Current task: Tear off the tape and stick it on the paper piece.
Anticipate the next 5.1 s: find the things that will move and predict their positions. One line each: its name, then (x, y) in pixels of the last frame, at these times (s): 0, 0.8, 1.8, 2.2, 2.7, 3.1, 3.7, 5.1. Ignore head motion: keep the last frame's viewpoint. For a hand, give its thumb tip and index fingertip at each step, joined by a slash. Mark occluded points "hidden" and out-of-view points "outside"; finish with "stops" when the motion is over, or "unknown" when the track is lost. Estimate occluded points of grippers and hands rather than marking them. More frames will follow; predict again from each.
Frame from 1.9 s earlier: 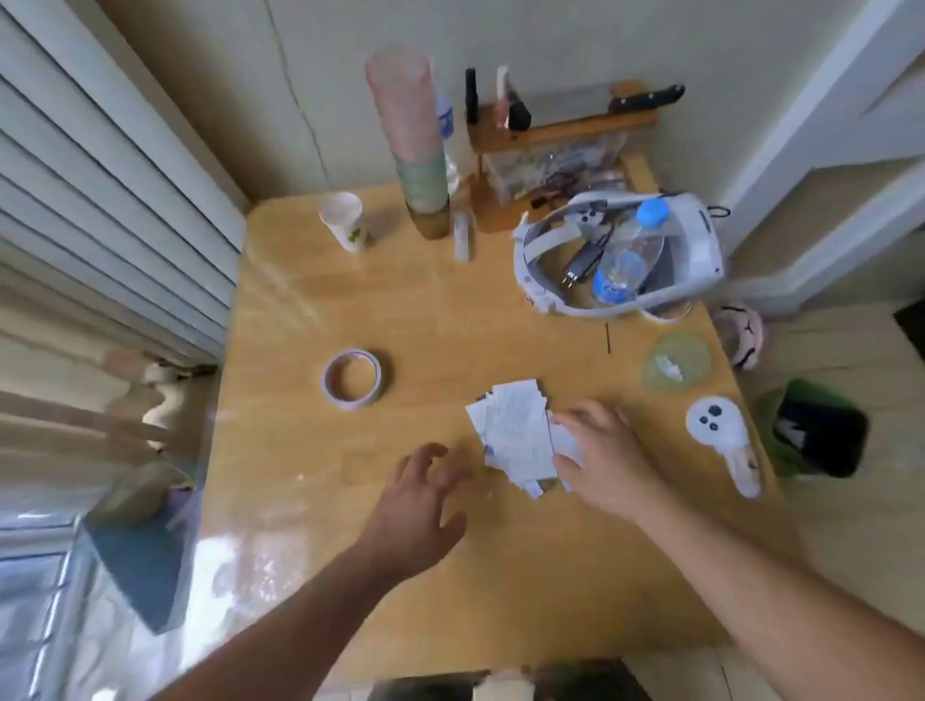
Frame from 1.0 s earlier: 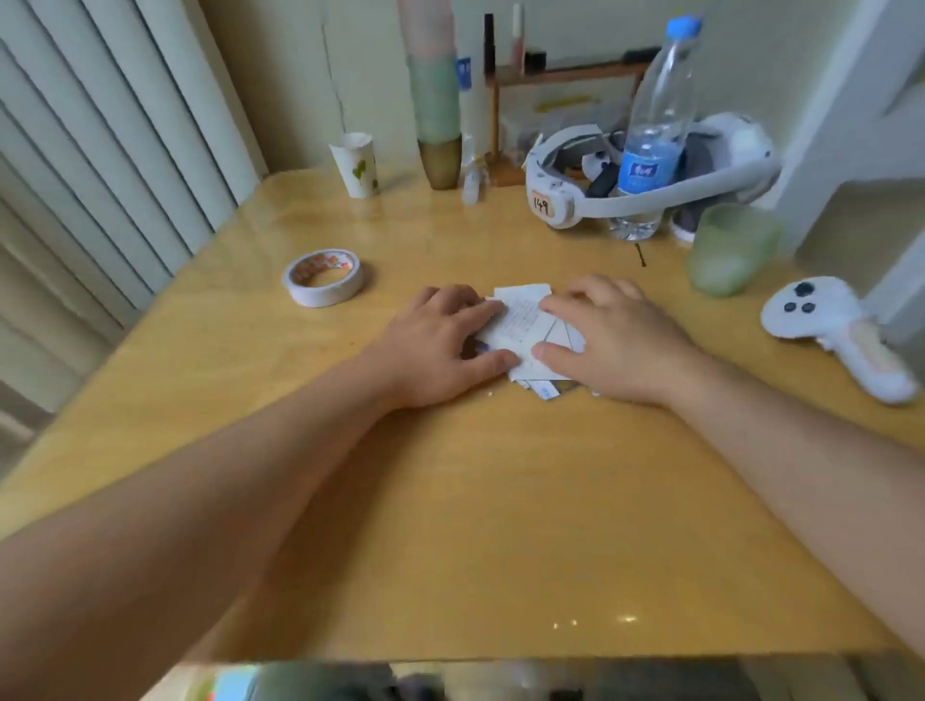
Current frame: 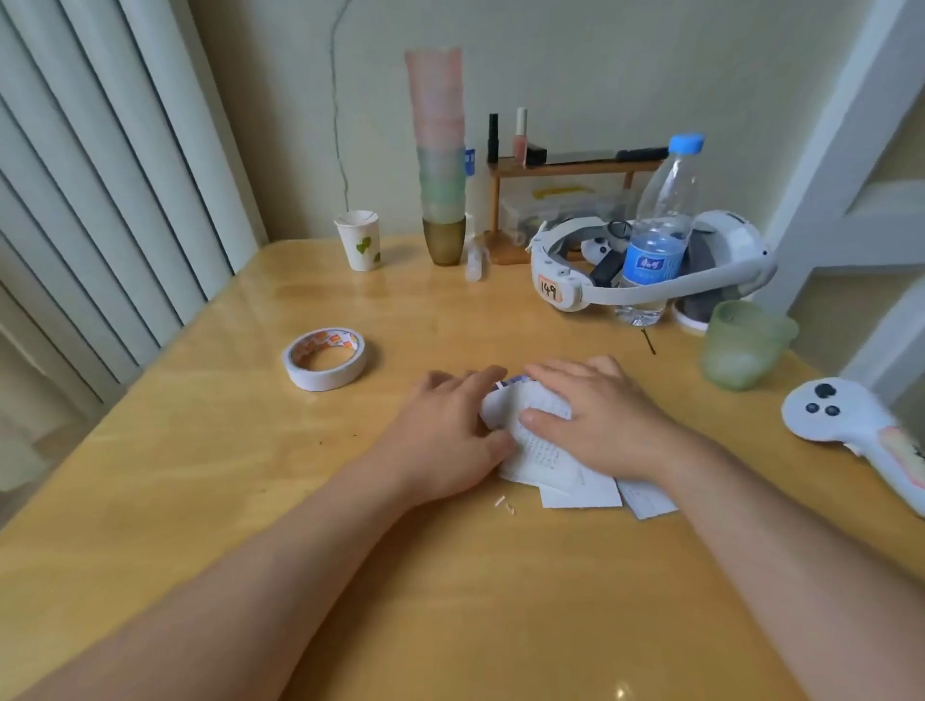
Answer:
roll of white double-sided tape: (325, 358) (332, 357) (459, 374) (458, 375) (455, 374) (454, 375) (446, 397) (419, 364)
paper piece with dense printed text: (532, 441) (532, 484) stops
folded paper piece with sparse text: (581, 489) (584, 532) stops
pile of printed paper scraps: (564, 452) (551, 489) stops
left hand: (505, 430)/(504, 368) (313, 387)/(323, 358) (483, 412)/(489, 401) (479, 403)/(471, 403) (466, 395)/(463, 364) (465, 388)/(465, 387) (461, 388)/(470, 399) (422, 355)/(412, 362)
right hand: (521, 410)/(522, 361) (502, 411)/(500, 389) (498, 380)/(493, 357) (498, 384)/(494, 384) (497, 379)/(496, 389) (497, 378)/(483, 369) (499, 369)/(499, 384) (476, 389)/(481, 396)

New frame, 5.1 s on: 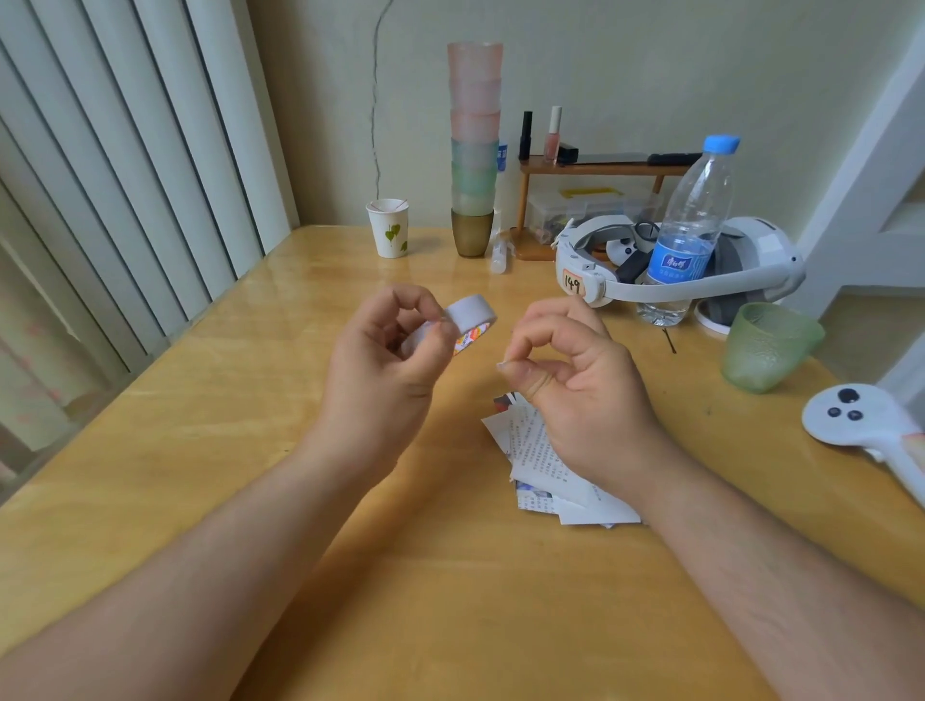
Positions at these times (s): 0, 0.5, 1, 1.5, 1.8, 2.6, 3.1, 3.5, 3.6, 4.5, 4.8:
roll of white double-sided tape: (451, 328) (405, 357) (386, 372) stops
small piece of tape with white backing: (506, 363) (520, 348) (501, 346) (491, 339) (482, 342) (511, 358) (530, 368) (529, 353) stops
left hand: (451, 326)/(443, 329) (427, 368)/(407, 369) (483, 380)/(504, 347) (487, 353)/(492, 352) (480, 339)/(483, 350) (485, 383)/(523, 373) (492, 395)/(530, 378) (479, 386)/(537, 371) (478, 380)/(539, 367) (479, 384)/(541, 370) (495, 419)/(549, 366)
right hand: (501, 362)/(506, 367) (537, 347)/(523, 341) (528, 353)/(504, 337) (516, 363)/(495, 336) (540, 339)/(531, 305) (509, 364)/(505, 363) (506, 368)/(514, 371) (511, 356)/(503, 359) (518, 357)/(515, 329) (543, 352)/(534, 350) (545, 355)/(540, 355)

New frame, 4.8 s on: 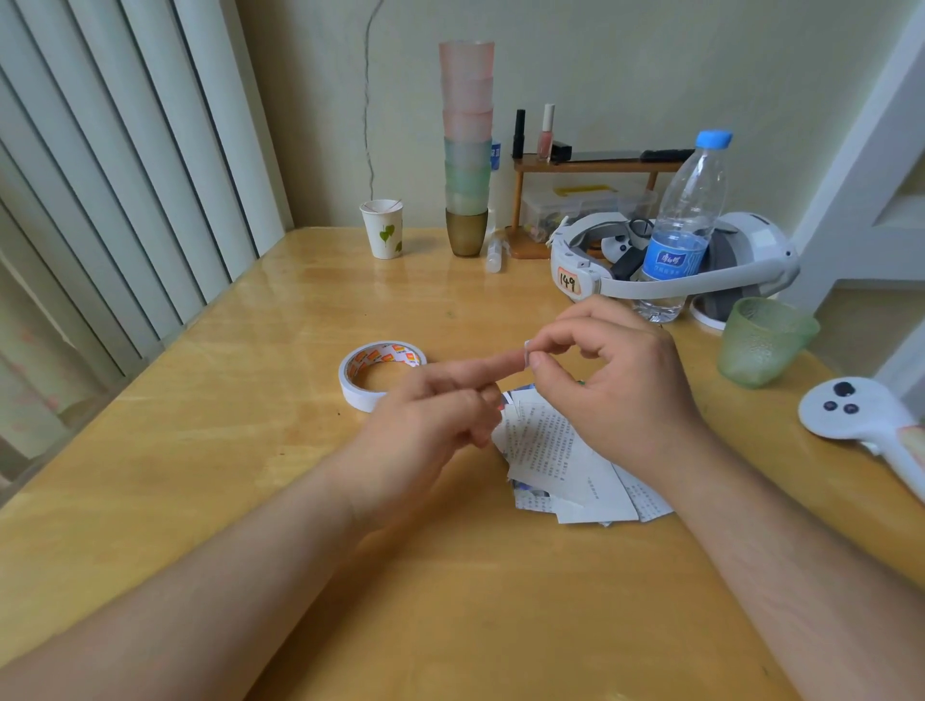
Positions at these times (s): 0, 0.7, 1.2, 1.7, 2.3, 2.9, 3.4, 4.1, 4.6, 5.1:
small piece of tape with white backing: (526, 354) (531, 344) (531, 341) (527, 346) (525, 345) (526, 343) (577, 344) (621, 350) (623, 369) hidden
left hand: (490, 419)/(544, 364) (509, 429)/(543, 348) (508, 425)/(550, 344) (501, 411)/(540, 353) (495, 402)/(531, 352) (484, 389)/(523, 350) (480, 390)/(518, 353) (479, 399)/(514, 364) stops
right hand: (540, 354)/(535, 354) (542, 357)/(536, 357) (536, 352)/(535, 360) (531, 349)/(529, 359) (528, 347)/(526, 358) (536, 348)/(534, 356) (594, 336)/(588, 345) (651, 350)/(628, 347) (658, 356)/(656, 349) (547, 461)/(558, 419)

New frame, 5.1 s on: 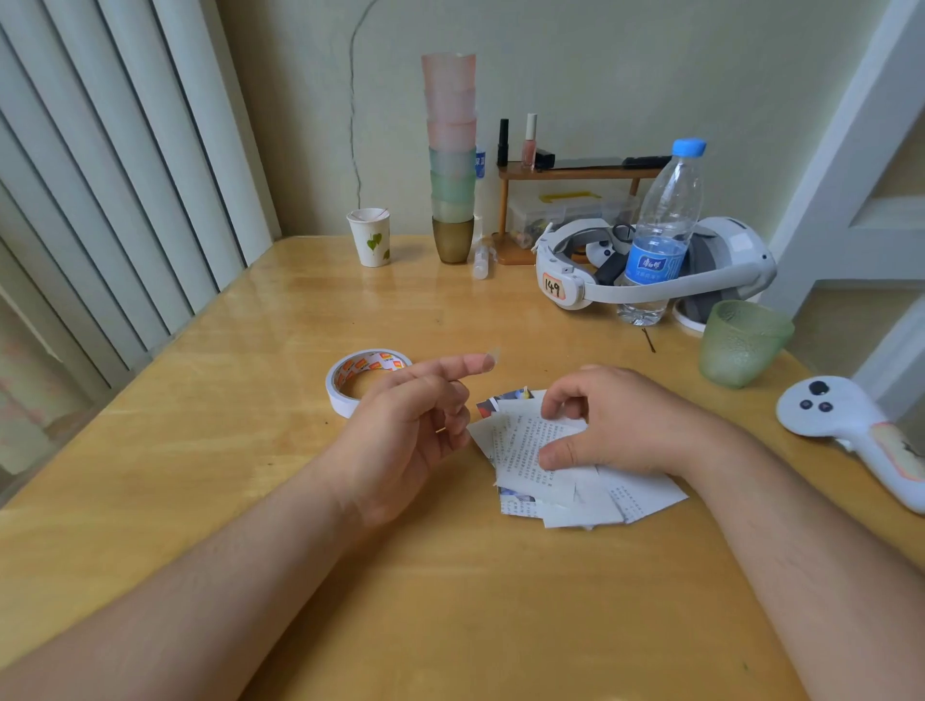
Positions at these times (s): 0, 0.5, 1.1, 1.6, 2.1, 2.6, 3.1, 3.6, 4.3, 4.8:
paper piece with dense printed text: (536, 451) (542, 434) (522, 378) (521, 376) (530, 378) (529, 369) (527, 371) (526, 372) (531, 371) (513, 369)
left hand: (463, 403)/(498, 372) (460, 402)/(493, 368) (486, 418)/(505, 360) (501, 410)/(497, 356) (510, 424)/(504, 363) (510, 426)/(502, 339) (510, 431)/(499, 340) (513, 430)/(500, 334) (449, 347)/(447, 391) (499, 404)/(489, 368)
right hand: (532, 465)/(543, 423) (539, 433)/(537, 418) (536, 357)/(524, 364) (539, 346)/(518, 355) (544, 350)/(528, 352) (540, 343)/(518, 347) (541, 347)/(519, 351) (536, 351)/(514, 355) (552, 339)/(534, 346) (540, 337)/(516, 349)

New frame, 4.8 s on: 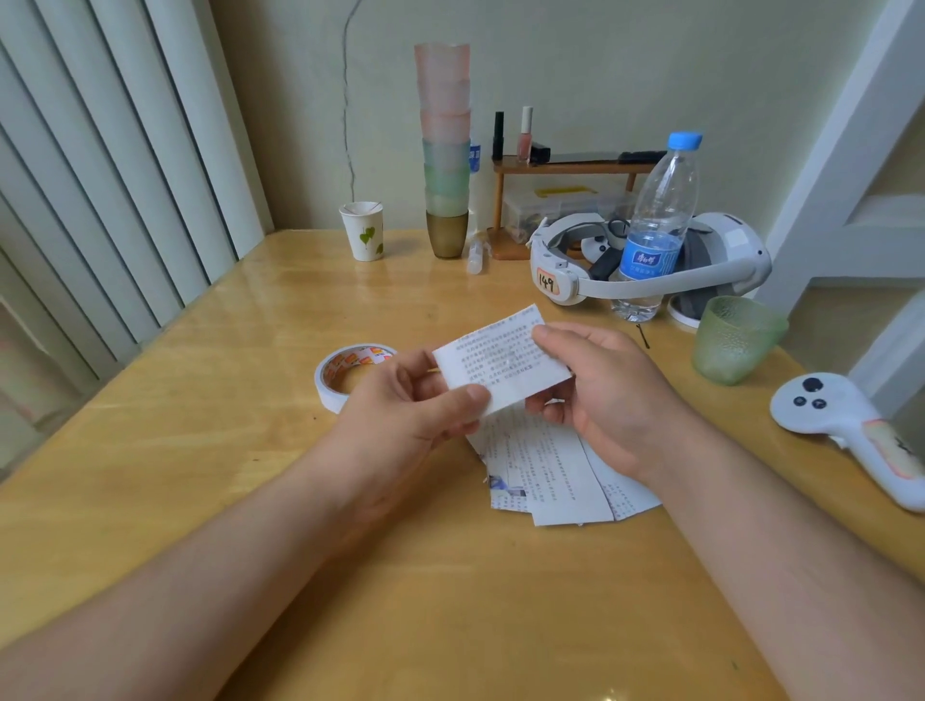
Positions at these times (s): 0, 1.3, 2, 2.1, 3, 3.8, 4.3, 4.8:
paper piece with dense printed text: (502, 363) (461, 362) (463, 365) (456, 361) (480, 358) hidden hidden (494, 349)
folded paper piece with sparse text: (564, 474) (565, 477) (551, 347) (529, 367) (497, 369) (503, 360) stops
left hand: (489, 400)/(479, 363) (443, 391)/(463, 366) (449, 391)/(465, 367) (448, 390)/(464, 366) (472, 382)/(485, 366) (449, 366)/(489, 362) stops
right hand: (531, 331)/(506, 343) (535, 444)/(540, 433) (562, 346)/(543, 323) (557, 361)/(548, 340) (516, 360)/(513, 348) (528, 349)/(528, 348) (526, 345)/(533, 341) (522, 349)/(535, 338)

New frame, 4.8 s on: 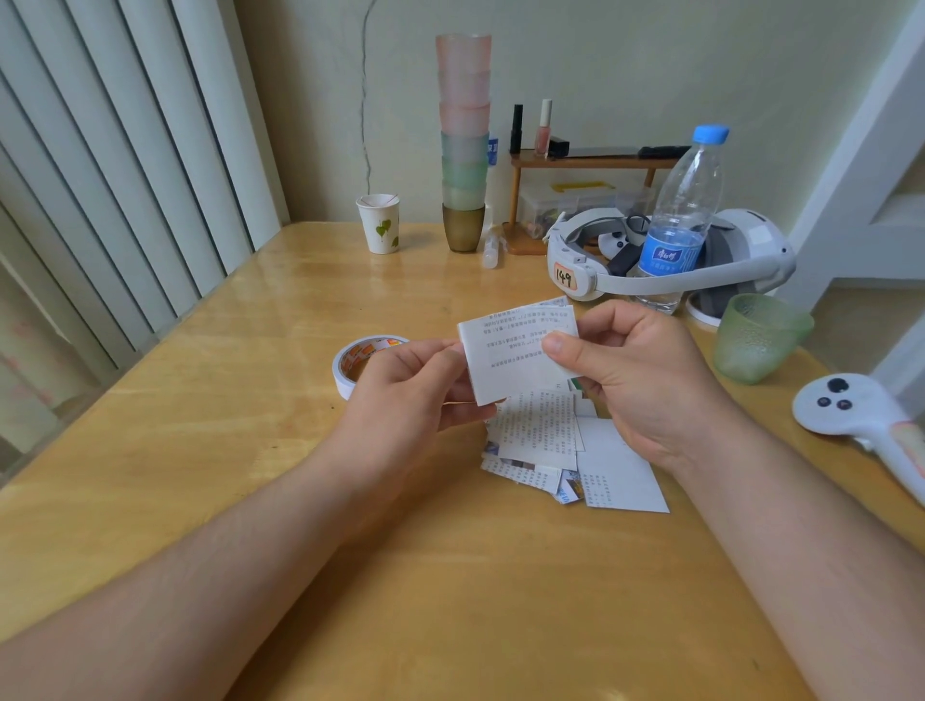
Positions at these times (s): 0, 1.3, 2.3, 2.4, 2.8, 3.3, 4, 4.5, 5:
folded paper piece with sparse text: (520, 353) (513, 357) (520, 370) (518, 371) (502, 380) (511, 388) (513, 402) (508, 383) (515, 374)
left hand: (464, 353)/(503, 353) (481, 351)/(497, 374) (487, 358)/(504, 371) (494, 364)/(510, 360) (497, 367)/(512, 366) (507, 376)/(518, 373) (505, 384)/(514, 390) (496, 372)/(501, 384) (498, 380)/(511, 372)
right hand: (543, 343)/(557, 332) (538, 351)/(557, 326) (526, 365)/(513, 354) (524, 365)/(507, 355) (507, 381)/(498, 366) (516, 390)/(503, 379) (515, 379)/(520, 401) (515, 369)/(498, 368) (522, 363)/(508, 357)

